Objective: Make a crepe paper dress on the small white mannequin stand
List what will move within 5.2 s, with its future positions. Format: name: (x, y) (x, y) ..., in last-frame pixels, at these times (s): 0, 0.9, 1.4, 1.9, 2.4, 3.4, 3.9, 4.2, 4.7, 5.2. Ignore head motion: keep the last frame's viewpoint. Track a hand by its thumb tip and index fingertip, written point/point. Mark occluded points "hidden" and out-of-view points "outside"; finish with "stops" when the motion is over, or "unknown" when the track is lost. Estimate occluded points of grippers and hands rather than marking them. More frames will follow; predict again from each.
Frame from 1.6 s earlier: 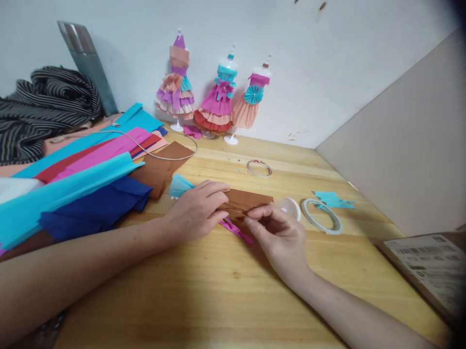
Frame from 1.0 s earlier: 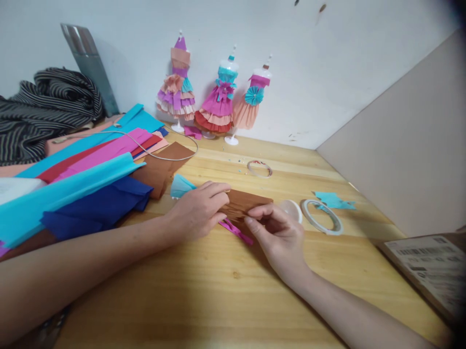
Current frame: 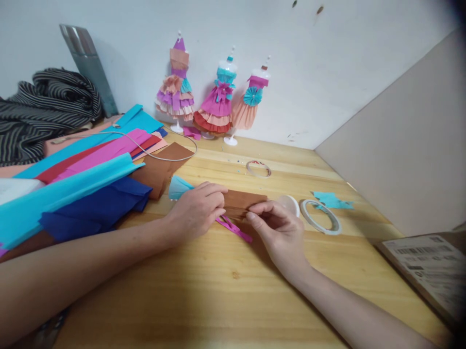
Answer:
left hand: (224, 206)/(220, 211) (224, 204)/(223, 211) (225, 204)/(224, 211) (223, 207)/(225, 211) (224, 206)/(223, 210) (223, 204)/(230, 198) (227, 205)/(224, 209) (227, 205)/(224, 211) (226, 204)/(222, 213) (226, 204)/(224, 210)
right hand: (248, 213)/(250, 215) (248, 211)/(249, 207) (248, 210)/(247, 210) (248, 210)/(248, 211) (247, 211)/(247, 211) (247, 211)/(248, 203) (248, 209)/(250, 204) (247, 208)/(250, 207) (248, 208)/(251, 207) (248, 209)/(247, 207)

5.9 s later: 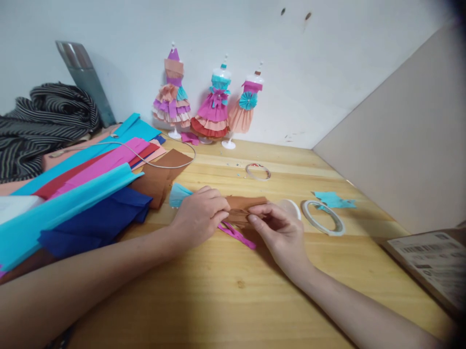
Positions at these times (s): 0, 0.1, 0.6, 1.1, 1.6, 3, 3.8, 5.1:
left hand: (227, 209)/(227, 215) (227, 209)/(225, 216) (226, 209)/(224, 217) (225, 210)/(227, 211) (225, 209)/(233, 205) (222, 209)/(223, 216) (225, 209)/(231, 211) (223, 213)/(234, 194)
right hand: (250, 215)/(249, 212) (251, 215)/(250, 207) (251, 214)/(251, 215) (253, 214)/(254, 212) (251, 215)/(250, 211) (253, 214)/(253, 201) (253, 212)/(248, 203) (234, 205)/(235, 213)

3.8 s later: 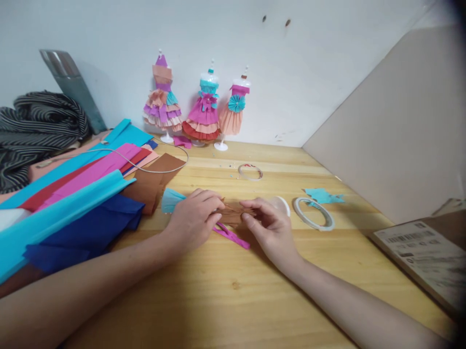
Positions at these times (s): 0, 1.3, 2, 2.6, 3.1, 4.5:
brown crepe paper piece: (232, 213) (225, 211) (224, 216) (227, 217) (233, 216) (223, 217)
left hand: (217, 212)/(223, 213) (215, 216)/(226, 196) (216, 215)/(224, 211) (221, 217)/(223, 218) (220, 219)/(220, 223) (216, 218)/(218, 218)
right hand: (244, 213)/(240, 204) (226, 208)/(227, 215) (225, 205)/(224, 215) (229, 206)/(223, 208) (242, 195)/(233, 198) (223, 213)/(224, 221)

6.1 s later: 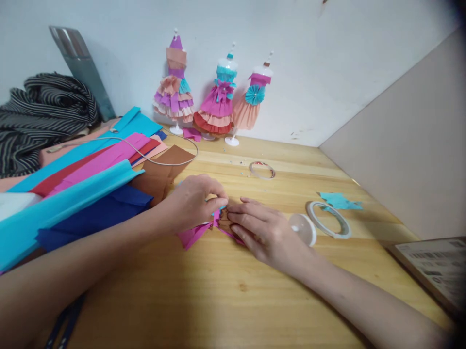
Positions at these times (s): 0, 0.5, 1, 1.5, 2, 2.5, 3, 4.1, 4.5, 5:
brown crepe paper piece: (226, 219) (230, 221) (228, 221) (229, 220) (231, 214) (239, 203) (247, 218) (232, 214) (231, 218) (282, 183)
white mannequin stand with teal and pink paper bodice: (220, 217) (222, 220) (219, 221) (217, 217) (217, 214) (230, 213) (234, 216) (223, 218) (219, 216) (274, 169)
left hand: (225, 202)/(223, 212) (220, 216)/(222, 223) (221, 210)/(220, 220) (220, 193)/(223, 202) (221, 194)/(226, 203) (226, 210)/(223, 212) (229, 217)/(228, 215) (225, 206)/(225, 201) (209, 160)/(211, 163) (207, 142)/(209, 138)
right hand: (235, 224)/(225, 224) (233, 221)/(227, 223) (230, 232)/(225, 223) (227, 228)/(227, 222) (234, 215)/(229, 212) (232, 210)/(231, 205) (244, 198)/(235, 202) (228, 222)/(220, 197) (228, 217)/(221, 210) (274, 159)/(264, 164)

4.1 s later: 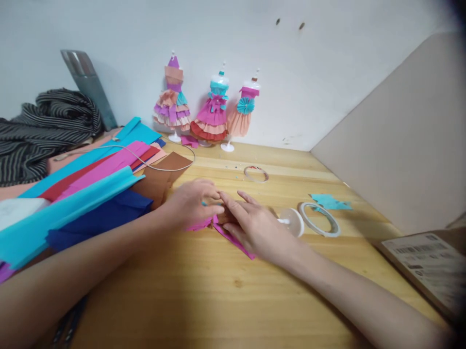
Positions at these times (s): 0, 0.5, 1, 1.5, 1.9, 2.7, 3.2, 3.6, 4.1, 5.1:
brown crepe paper piece: (227, 214) (227, 219) (270, 184) (258, 192) (275, 187) (276, 181) (284, 174) (276, 178) (276, 170) (271, 182)
white mannequin stand with teal and pink paper bodice: (218, 218) (215, 217) (262, 172) (263, 173) (281, 167) (267, 168) (266, 168) (255, 165) (260, 160) (265, 165)
left hand: (220, 207)/(221, 202) (204, 165)/(207, 168) (201, 150)/(203, 146) (246, 169)/(234, 163) (295, 156)/(288, 153) (280, 145)/(281, 158) (277, 146)/(279, 152) (267, 143)/(272, 149) (268, 134)/(270, 141) (284, 142)/(282, 144)
right hand: (224, 222)/(216, 199) (224, 218)/(217, 212) (262, 163)/(255, 168) (267, 159)/(249, 172) (283, 162)/(270, 154) (289, 151)/(275, 151) (285, 151)/(262, 150) (286, 154)/(260, 177) (271, 181)/(265, 174) (279, 194)/(268, 183)

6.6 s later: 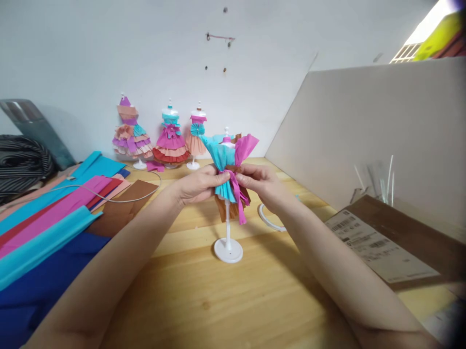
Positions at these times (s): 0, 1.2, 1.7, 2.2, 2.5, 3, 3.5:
brown crepe paper piece: (232, 205) (229, 204) (239, 187) (227, 185) stops
white mannequin stand with teal and pink paper bodice: (227, 192) (235, 192) (250, 178) (249, 179) (248, 177) (249, 177) (245, 172)
left hand: (236, 174)/(236, 178) (243, 172)/(248, 176) (239, 190)/(240, 194) (230, 171)/(231, 175) (229, 165)/(227, 169) (226, 164)/(223, 172) (230, 165)/(230, 173)
right hand: (232, 176)/(232, 182) (239, 173)/(240, 184) (256, 148)/(255, 161) (253, 153)/(252, 160) (252, 154)/(250, 158) stops

